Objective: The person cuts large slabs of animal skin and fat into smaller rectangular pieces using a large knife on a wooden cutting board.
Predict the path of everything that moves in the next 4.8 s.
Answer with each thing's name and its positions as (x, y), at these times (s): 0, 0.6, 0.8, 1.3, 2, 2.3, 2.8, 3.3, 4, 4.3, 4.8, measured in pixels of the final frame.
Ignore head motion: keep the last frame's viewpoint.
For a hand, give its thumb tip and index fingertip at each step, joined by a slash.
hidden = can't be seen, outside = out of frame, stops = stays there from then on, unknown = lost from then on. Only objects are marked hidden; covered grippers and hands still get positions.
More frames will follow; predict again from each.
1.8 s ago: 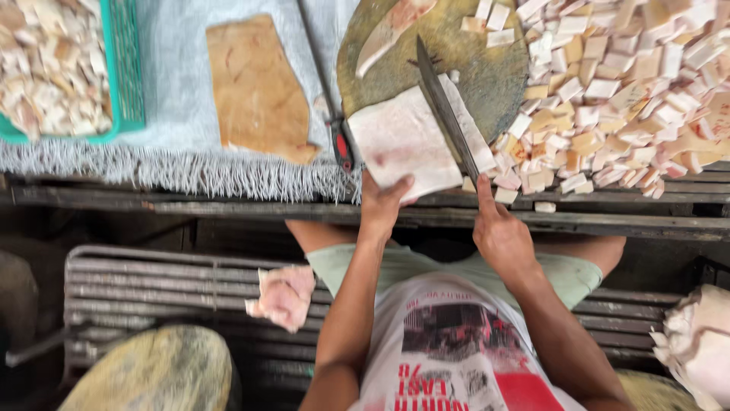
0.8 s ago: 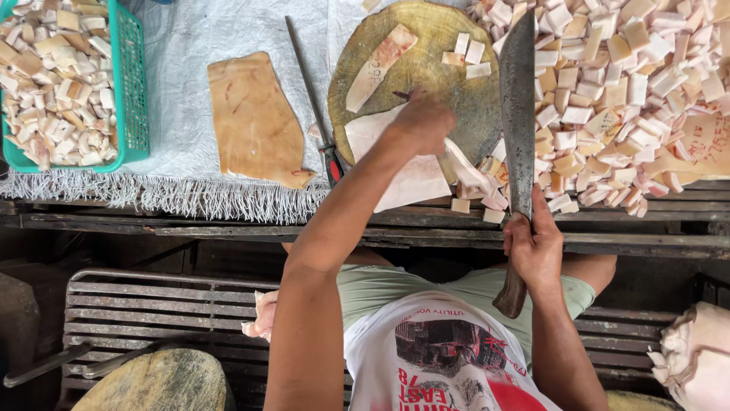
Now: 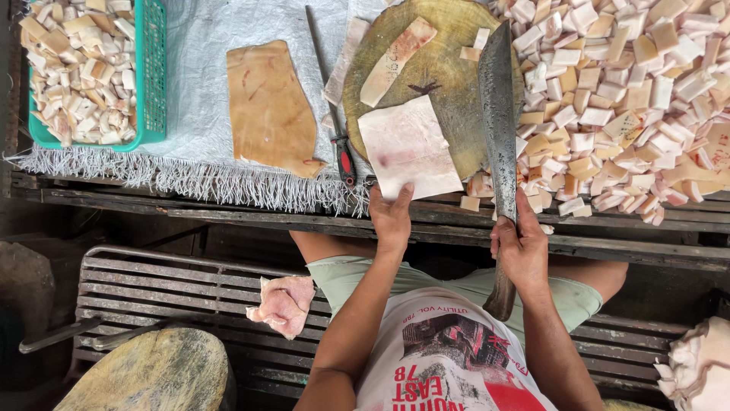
large machete knife: (501, 148) (533, 152) (505, 158) (470, 146) (485, 134) (468, 129) (467, 125) (448, 154) (471, 133) (446, 134) (565, 124)
pale slab of skin and fat: (409, 150) (454, 135) (428, 149) (424, 150) (411, 147) (423, 149) (421, 149) (418, 170) (425, 146) stops
left hand: (408, 184)/(397, 178) (407, 138)/(407, 132) (396, 139)/(388, 132) (406, 155)/(391, 142) (397, 157)/(385, 136) (412, 155)/(399, 139) (406, 160)/(389, 142) (409, 179)/(396, 155) (426, 148)/(415, 130) (411, 158)/(385, 138) (413, 159)/(383, 134)
right hand: (503, 222)/(518, 186) (526, 232)/(548, 199) (515, 238)/(529, 207) (499, 234)/(505, 198) (505, 223)/(512, 187) (495, 225)/(501, 191) (500, 232)/(512, 194) (485, 226)/(488, 191) (492, 211)/(499, 177) (479, 223)/(483, 187) (534, 235)/(567, 219)

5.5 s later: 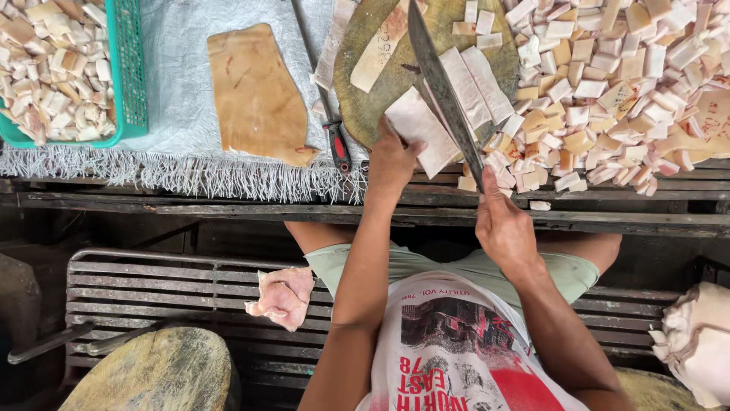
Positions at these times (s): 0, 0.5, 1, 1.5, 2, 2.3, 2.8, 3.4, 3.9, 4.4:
large machete knife: (448, 108) (597, 104) (454, 128) (534, 119) (545, 110) (534, 99) (484, 63) (415, 7) outside outside
pale strip of skin: (333, 43) (333, 43) (333, 43) (333, 43) (333, 43) (333, 43) (333, 43) (333, 43) (333, 43) (330, 10)
bunch of skin strips: (471, 89) (471, 89) (471, 89) (477, 82) (478, 99) (471, 102) (452, 85) (373, 22) hidden hidden
left hand: (423, 142)/(390, 118) (402, 153)/(369, 128) (441, 143)/(400, 123) (445, 119)/(480, 100) (449, 125)/(506, 62) (445, 102)/(473, 77) (439, 105)/(444, 76) (392, 42)/outside (286, 1)/(293, 4) (325, 42)/(317, 38)
right hand: (483, 203)/(490, 168) (534, 215)/(569, 190) (485, 209)/(489, 176) (528, 191)/(549, 152) (533, 182)/(555, 148) (521, 176)/(545, 141) (471, 125)/(480, 91) (407, 59)/(423, 17) (378, 45)/(379, 7) (383, 48)/(392, 11)

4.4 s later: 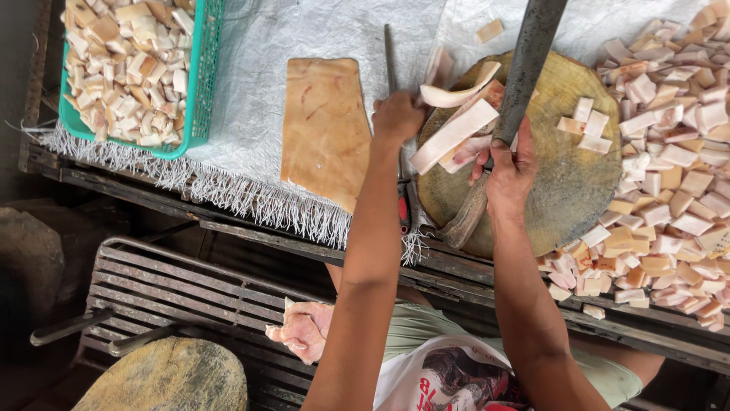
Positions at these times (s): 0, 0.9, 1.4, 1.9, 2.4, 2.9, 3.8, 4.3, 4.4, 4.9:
large machete knife: (520, 86) (594, 170) (588, 225) (648, 231) (674, 256) (672, 262) (647, 247) (620, 232) (652, 257) (636, 257)
pale strip of skin: (436, 73) (521, 201) (528, 223) (533, 226) (526, 229) (533, 229) (516, 233) stops
left hand: (424, 105)/(415, 98) (523, 217)/(531, 193) (497, 251)/(506, 220) (498, 252)/(517, 226) (503, 251)/(515, 227) (513, 250)/(522, 228) (506, 255)/(510, 231) (514, 252)/(514, 231) (516, 251)/(514, 234) (520, 263)/(506, 236)
right hand: (496, 142)/(515, 108) (567, 238)/(594, 201) (583, 320)/(608, 290) (610, 332)/(652, 318) (619, 348)/(662, 337) (616, 353)/(663, 343) (617, 349)/(653, 334) (603, 350)/(640, 327) (606, 353)/(651, 344) (600, 361)/(640, 353)

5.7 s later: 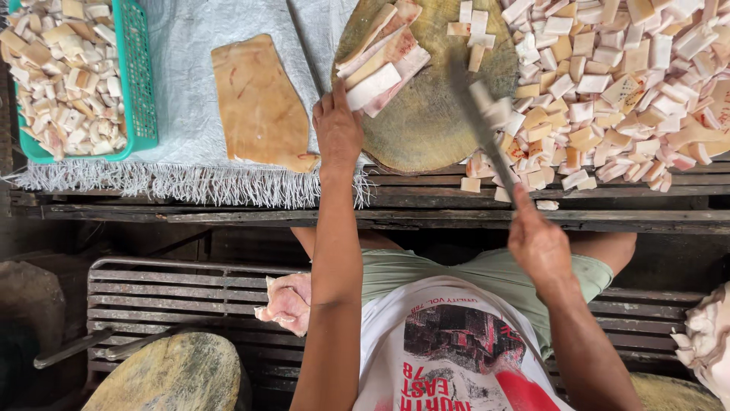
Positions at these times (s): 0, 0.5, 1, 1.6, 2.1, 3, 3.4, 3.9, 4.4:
large machete knife: (481, 131) (519, 123) (567, 111) (518, 100) (498, 102) (529, 114) (484, 126) (512, 121) (529, 115)
white strip of skin: (372, 87) (441, 133) (453, 139) (448, 142) (439, 146) (438, 145) hidden hidden hidden
pink strip of skin: (400, 78) (400, 78) (400, 78) (400, 78) (400, 78) (400, 78) (400, 78) (409, 72) (451, 138)
left hand: (356, 112)/(337, 80) (428, 143)/(424, 123) (426, 161)/(429, 137) (415, 170)/(411, 142) (420, 167)/(415, 147) (435, 164)/(424, 145) (393, 131)/(380, 107) (407, 111)/(385, 79) (418, 166)/(429, 136)
right hand: (516, 219)/(519, 184) (532, 216)/(546, 183) (553, 220)/(581, 193) (526, 221)/(543, 190) (515, 222)/(529, 187) (528, 232)/(548, 203) (512, 236)/(525, 198) (534, 206)/(544, 174) (543, 212)/(561, 177)

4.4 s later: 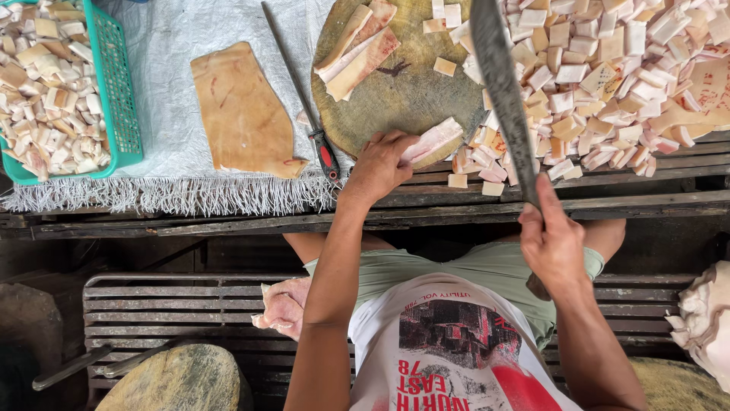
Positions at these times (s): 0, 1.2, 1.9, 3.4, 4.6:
large machete knife: (511, 114) (477, 104) (436, 139) (434, 174) (484, 114)
pink strip of skin: (430, 143) (419, 150) (410, 155) hidden hidden
tan strip of skin: (363, 64) (363, 64) (363, 64) (376, 71) (417, 148)
left hand: (405, 168)/(415, 139) (406, 168)/(400, 146) (412, 168)/(404, 144) (354, 88)/(350, 80) (403, 171)/(398, 145)
right hand: (530, 209)/(545, 174) (502, 220)/(513, 185) (488, 234)/(485, 197) (488, 248)/(486, 211) (516, 215)/(525, 175)

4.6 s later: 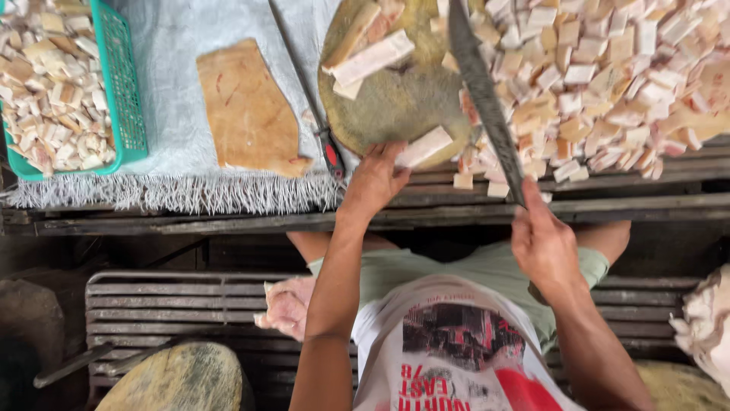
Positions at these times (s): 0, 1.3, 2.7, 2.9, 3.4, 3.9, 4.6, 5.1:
large machete knife: (490, 114) (440, 132) (438, 155) (498, 107) (509, 128) (481, 140) (500, 105) (498, 108)
pale pink strip of skin: (374, 58) (374, 58) (376, 54) (387, 52) (414, 107) (439, 146) (432, 154) (429, 156)
left hand: (407, 171)/(402, 144) (413, 159)/(411, 150) (354, 78)/(345, 46) (377, 83)/(363, 50) (411, 122)/(412, 98) (425, 154)/(424, 128) (409, 168)/(405, 142) (409, 169)/(407, 151)
right hand: (520, 217)/(531, 176) (492, 220)/(488, 182) (490, 230)/(485, 195) (525, 191)/(531, 157) (525, 205)/(533, 169) (510, 219)/(519, 184) (526, 215)/(540, 179) (522, 214)/(535, 180)

